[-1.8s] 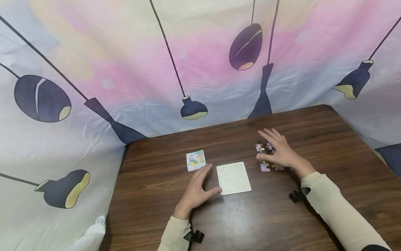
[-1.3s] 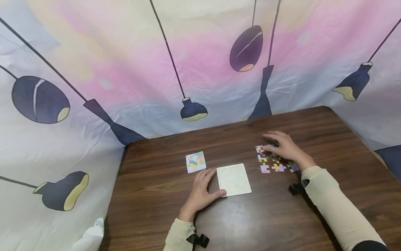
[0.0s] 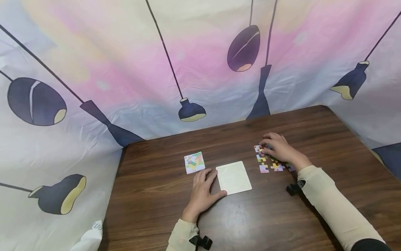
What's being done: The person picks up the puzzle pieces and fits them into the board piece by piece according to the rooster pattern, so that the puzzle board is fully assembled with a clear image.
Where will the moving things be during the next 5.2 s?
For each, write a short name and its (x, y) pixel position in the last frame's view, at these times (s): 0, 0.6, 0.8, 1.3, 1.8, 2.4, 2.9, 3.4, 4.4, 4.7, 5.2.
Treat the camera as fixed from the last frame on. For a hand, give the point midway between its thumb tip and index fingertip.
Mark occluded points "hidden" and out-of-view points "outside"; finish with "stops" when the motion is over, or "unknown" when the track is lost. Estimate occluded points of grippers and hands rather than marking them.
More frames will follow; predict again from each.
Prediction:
pink and purple corner puzzle piece: (258, 149) (250, 150) (241, 156) (228, 169) (226, 172) (222, 172) stops
right hand: (256, 148) (249, 150) (239, 156) (226, 168) (223, 172) (219, 173) (222, 164) (245, 149) (272, 142) (271, 144) (269, 147)

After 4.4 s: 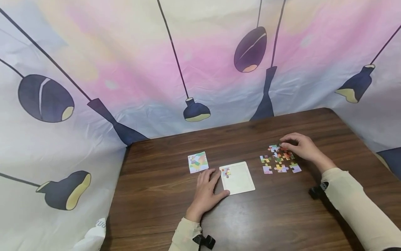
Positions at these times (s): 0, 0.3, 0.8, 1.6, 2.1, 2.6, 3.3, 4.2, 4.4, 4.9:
light blue edge puzzle piece: (274, 149) (274, 149) (273, 148) (273, 148) (261, 151) (249, 156) (235, 165) (233, 169) stops
right hand: (276, 143) (275, 146) (273, 149) (273, 149) (262, 151) (249, 156) (236, 165) (233, 169) stops

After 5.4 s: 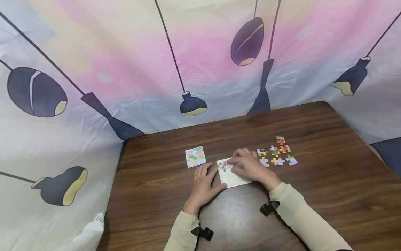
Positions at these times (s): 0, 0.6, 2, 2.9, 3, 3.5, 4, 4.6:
green and red corner puzzle piece: hidden hidden (279, 139) (279, 139) (279, 139) (276, 138) (257, 143) (241, 160)
right hand: (225, 166) (254, 146) (278, 138) (278, 138) (278, 138) (275, 137) (256, 143) (238, 158)

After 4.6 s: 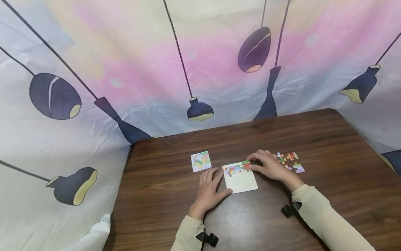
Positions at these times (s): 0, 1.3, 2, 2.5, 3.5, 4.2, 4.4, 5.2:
yellow and green edge puzzle piece: (267, 159) (267, 159) (267, 159) (267, 158) (239, 173) (231, 179) stops
right hand: (244, 163) (249, 160) (269, 159) (267, 158) (238, 172) (231, 178) (230, 178) (248, 163)

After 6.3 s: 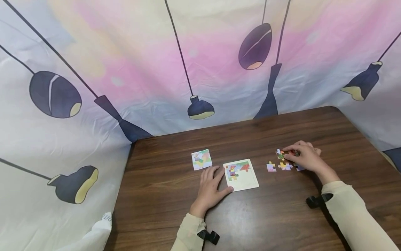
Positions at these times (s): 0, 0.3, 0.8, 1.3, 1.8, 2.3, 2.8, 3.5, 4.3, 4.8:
multicolored interior puzzle piece: (280, 154) (280, 154) (279, 153) (279, 153) (274, 152) (255, 159) (240, 172) (239, 174) stops
right hand: (280, 154) (279, 152) (277, 154) (277, 153) (272, 152) (254, 160) (239, 172) (236, 176) (234, 178) (251, 161)

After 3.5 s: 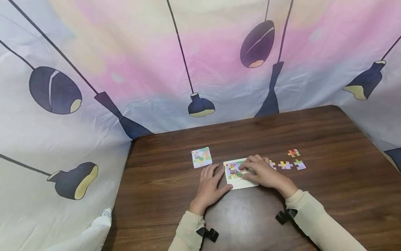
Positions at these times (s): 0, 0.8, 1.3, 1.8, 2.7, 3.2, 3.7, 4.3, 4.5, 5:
orange and red edge puzzle piece: (294, 153) (294, 153) (294, 153) (294, 153) (294, 151) (271, 157) (248, 171) stops
right hand: (236, 175) (234, 176) (252, 160) (295, 151) (292, 152) (269, 159) (245, 172) (241, 176) (241, 176) (244, 168)

